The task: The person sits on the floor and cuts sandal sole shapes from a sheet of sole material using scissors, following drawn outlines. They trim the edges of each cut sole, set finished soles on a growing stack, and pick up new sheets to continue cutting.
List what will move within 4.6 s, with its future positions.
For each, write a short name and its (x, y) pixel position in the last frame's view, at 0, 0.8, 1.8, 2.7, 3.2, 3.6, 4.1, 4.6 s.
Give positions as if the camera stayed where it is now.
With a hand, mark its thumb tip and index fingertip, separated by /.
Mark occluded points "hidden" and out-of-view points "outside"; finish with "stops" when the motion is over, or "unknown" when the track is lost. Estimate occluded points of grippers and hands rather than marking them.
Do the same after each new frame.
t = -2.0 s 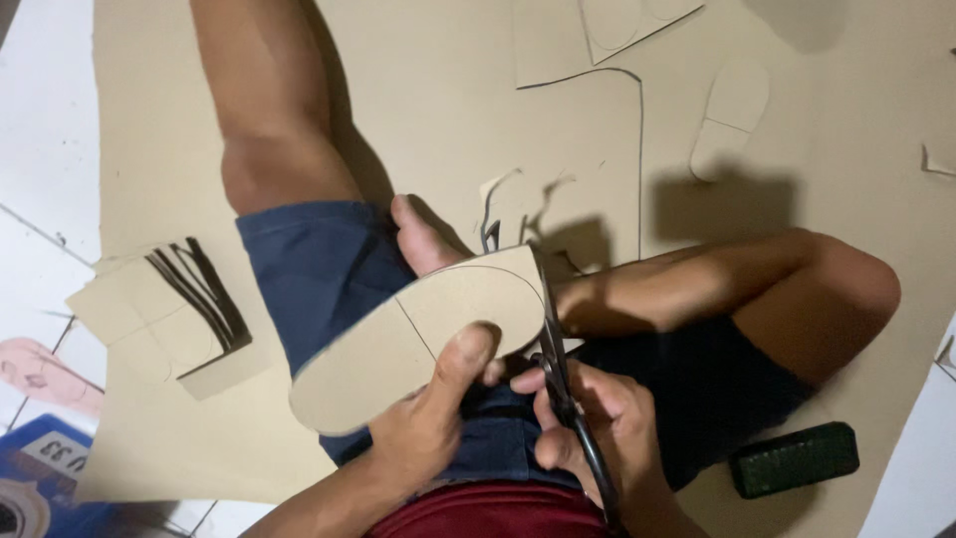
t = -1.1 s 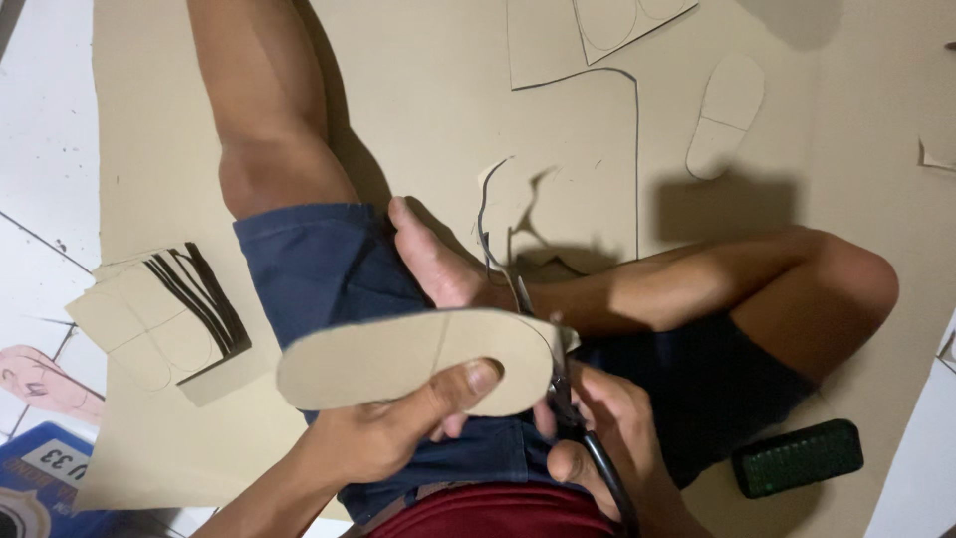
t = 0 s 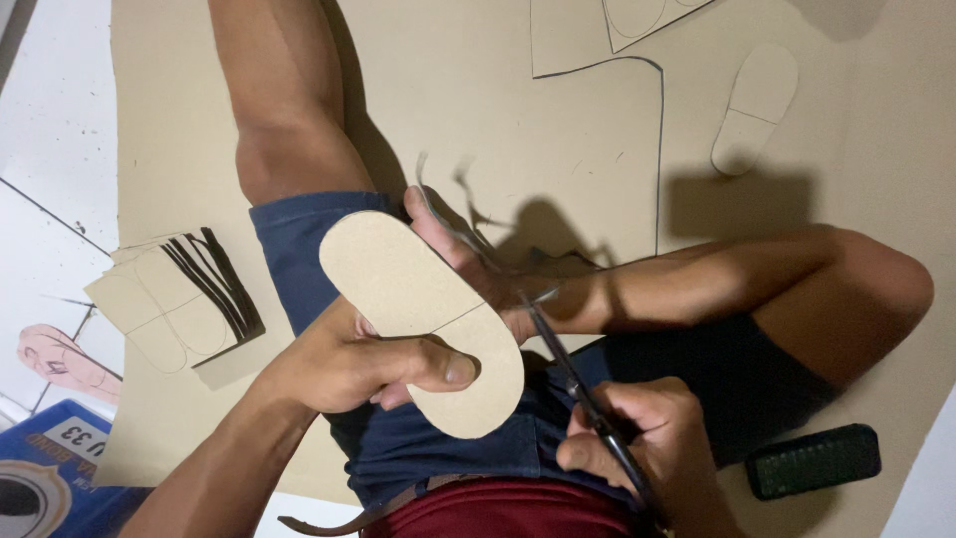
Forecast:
black-handled scissors: (580, 392) (673, 329) (876, 200) (881, 305) (581, 251) (484, 264) (550, 221) (586, 304)
tan sole with grey back: (423, 324) (551, 278) (807, 111) (795, 94) (788, 85) stops
tan sheet with sole outlines: (158, 309) (158, 309) (158, 309) hidden hidden (152, 299) (426, 268) (411, 94)
thin curved offcut strip: (456, 232) (508, 156) (508, 156) hidden hidden hidden hidden hidden
left hand: (450, 362)/(485, 310) (532, 316)/(547, 289) (548, 252)/(568, 187) unknown
right hand: (559, 445)/(587, 440) (621, 350)/(610, 332) (815, 220)/(818, 240) (843, 297)/(860, 269) (558, 282)/(580, 289) (463, 289)/(466, 288) (527, 239)/(523, 242) (593, 357)/(556, 329)

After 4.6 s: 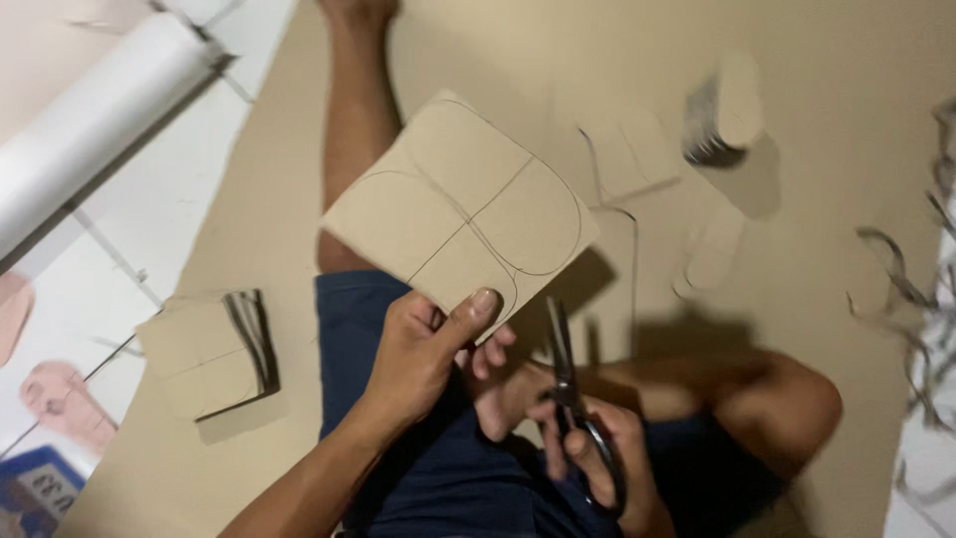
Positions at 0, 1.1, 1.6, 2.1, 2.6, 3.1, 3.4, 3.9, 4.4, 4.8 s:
black-handled scissors: (566, 396) (581, 449) (577, 449) (588, 463) (581, 451) (584, 450) (575, 455) (567, 453) (574, 439) (577, 454)
tan sheet with sole outlines: (463, 221) (546, 342) (540, 357) (555, 382) (562, 413) (611, 395) (608, 409) (591, 431) (592, 408) (592, 391)
tan sole with grey back: hidden hidden hidden hidden hidden (528, 461) (512, 466) (478, 458) (464, 421) (457, 420)
left hand: (486, 298)/(500, 330) (531, 380)/(532, 417) (529, 373)/(521, 418) (507, 363)/(525, 369) (521, 384)/(538, 375) (538, 403)/(550, 412) (535, 412)/(551, 422) (527, 406)/(541, 405) (521, 401)/(535, 364) (515, 405)/(519, 362)
right hand: (571, 439)/(538, 419) (539, 445)/(539, 423) (552, 478)/(547, 474) (558, 459)/(548, 441) (553, 465)/(545, 443) (560, 474)/(549, 437) (547, 481)/(545, 465) (546, 509)/(548, 484) (556, 481)/(539, 444) (567, 503)/(541, 461)

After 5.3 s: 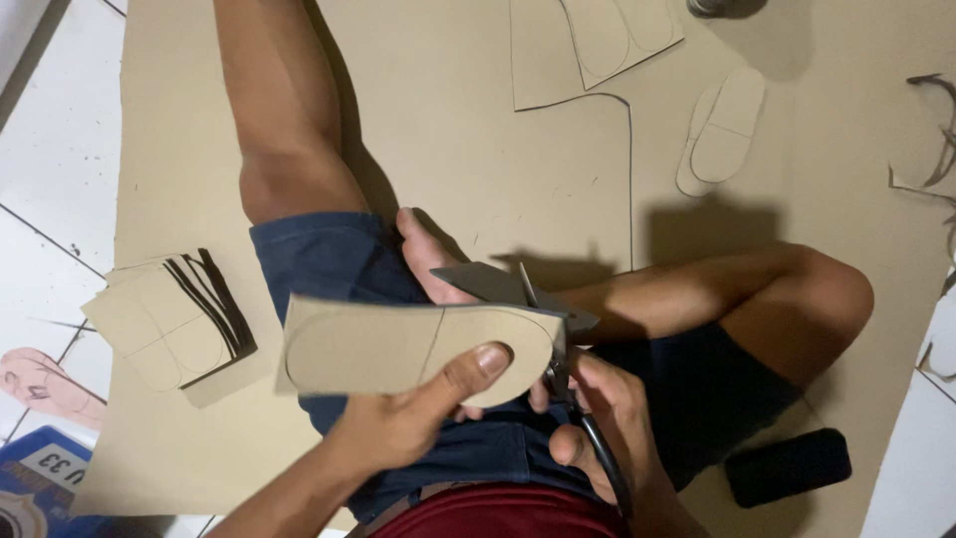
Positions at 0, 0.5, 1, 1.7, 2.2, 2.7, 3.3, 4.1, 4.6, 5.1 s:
black-handled scissors: (560, 381) (541, 391) (543, 404) (569, 424) (567, 399) (586, 442) (563, 399) (562, 382) stops
tan sheet with sole outlines: (508, 291) (500, 301) (523, 290) (561, 269) (526, 276) (531, 292) (520, 295) (508, 268) (518, 256) (507, 256)
tan sole with grey back: (424, 351) (410, 296) (438, 319) (495, 378) (523, 415) (530, 435) (490, 439) (436, 373) (425, 373) (422, 364)
left hand: (484, 353)/(505, 331) (461, 322)/(460, 282) (452, 319)/(471, 319) (504, 371)/(517, 362) (499, 366)/(517, 350) (517, 380)/(537, 371) (508, 381)/(534, 380) (530, 366)/(540, 319) (479, 351)/(501, 313) (491, 364)/(504, 358)
right hand: (565, 452)/(535, 386) (539, 481)/(522, 415) (524, 484)/(521, 424) (526, 442)/(527, 409) (545, 417)/(534, 396) (576, 397)/(538, 392) (545, 441)/(532, 409) (542, 447)/(532, 388) (554, 456)/(526, 392) (558, 458)/(540, 406)

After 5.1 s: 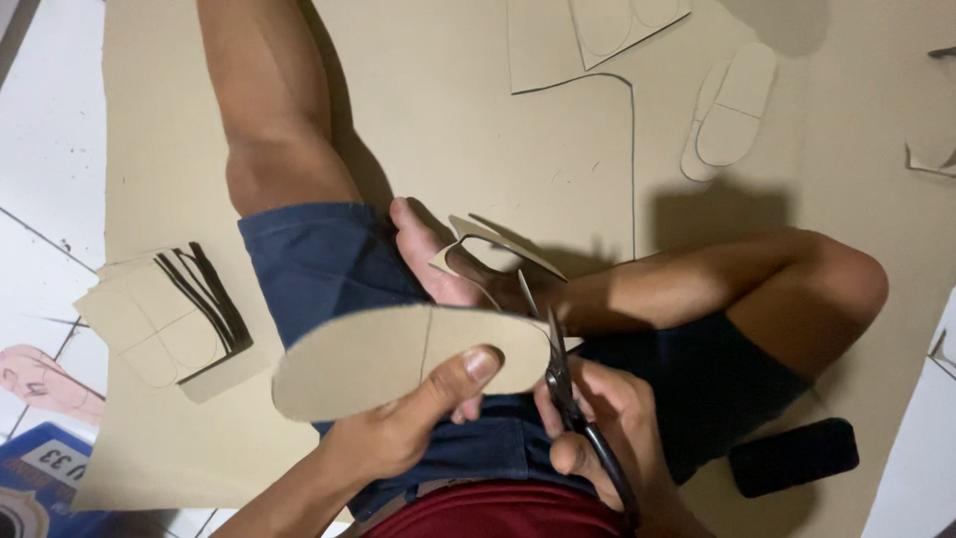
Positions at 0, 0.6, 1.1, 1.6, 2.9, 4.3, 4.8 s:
black-handled scissors: (560, 381) (552, 387) (551, 382) (629, 349) (598, 295) (596, 341) (601, 346)
tan sheet with sole outlines: (500, 247) (508, 235) (495, 235) (474, 231) stops
tan sole with grey back: (414, 360) (407, 323) (415, 310) (536, 328) (545, 297) (534, 368) (515, 365)
left hand: (485, 360)/(499, 352) (477, 352)/(488, 345) (476, 344)/(487, 318) (505, 310)/(532, 273) (506, 257)/(540, 239) (527, 329)/(549, 308) (517, 324)/(539, 312)
right hand: (555, 456)/(538, 400) (561, 467)/(525, 391) (534, 457)/(543, 418) (567, 376)/(573, 361) (568, 338)/(539, 329) (579, 364)/(589, 321) (570, 368)/(593, 339)

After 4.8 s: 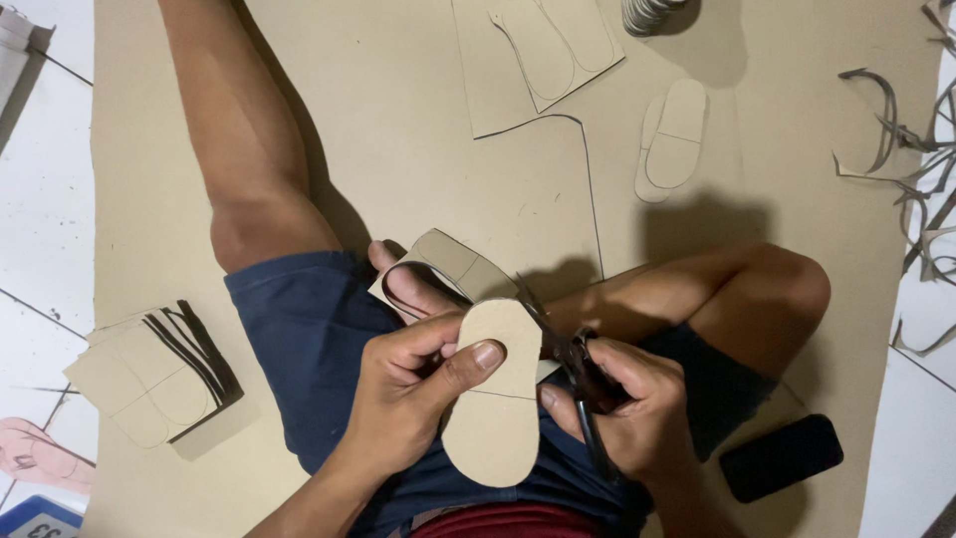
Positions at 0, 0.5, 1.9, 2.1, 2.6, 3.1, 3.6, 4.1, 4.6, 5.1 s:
black-handled scissors: (572, 366) (590, 371) (595, 331) (602, 335) (702, 329) (589, 275) (577, 345) (573, 415) (560, 402) (558, 398)
tan sheet with sole outlines: (451, 273) (451, 273) (451, 273) (451, 273) (451, 273) (512, 266) (480, 295) (501, 406) (489, 413) (478, 436)
tan sole with grey back: (493, 392) (479, 392) (508, 324) (521, 313) (635, 285) (677, 136) stops
left hand: (489, 351)/(510, 338) (485, 351)/(500, 338) (504, 322)/(520, 306) (518, 313)/(532, 300) (543, 326)/(599, 271) (473, 307)/(511, 264) (466, 269)/(475, 244) (494, 338)/(509, 322) (486, 342)/(502, 338) (498, 361)/(512, 367)
right hand: (546, 390)/(564, 359) (561, 397)/(589, 378) (583, 353)/(585, 384) (590, 350)/(558, 357) (674, 318)/(690, 311) (576, 281)/(573, 289) (553, 376)/(545, 380) (531, 370)/(517, 337) (522, 412)/(524, 378) (531, 422)/(521, 371)

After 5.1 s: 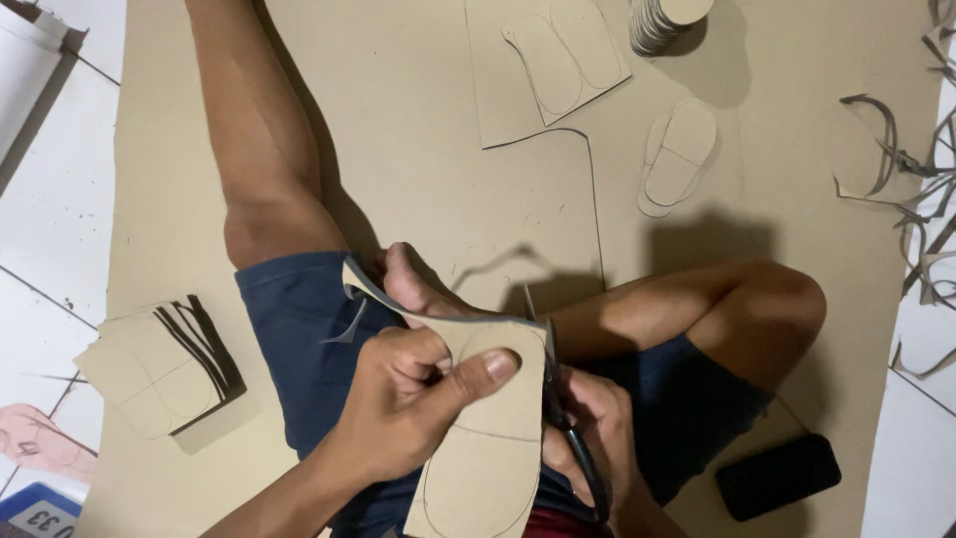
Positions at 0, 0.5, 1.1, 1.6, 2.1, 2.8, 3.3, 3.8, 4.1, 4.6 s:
black-handled scissors: (557, 403) (550, 404) (538, 379) (538, 388) (540, 386) (535, 392) (531, 401) (543, 424) (562, 442) (559, 415)
tan sheet with sole outlines: (478, 430) (448, 437) (404, 365) (399, 367) (403, 343) (405, 307) (422, 296) (439, 329) (466, 363) (494, 407)
left hand: (500, 363)/(513, 370) (495, 382)/(475, 405) (525, 386)/(522, 347) (473, 349)/(493, 327) (475, 345)/(482, 320) (477, 359)/(492, 349) (455, 323)/(464, 309) (464, 338)/(475, 337) (485, 371)/(501, 343) (487, 380)/(506, 355)
right hand: (530, 426)/(521, 376) (524, 444)/(523, 404) (509, 446)/(527, 406) (536, 453)/(518, 405) (537, 451)/(510, 395) (545, 458)/(511, 405) (527, 481)/(509, 424) (506, 462)/(528, 446) (521, 452)/(522, 421) (541, 430)/(523, 419)

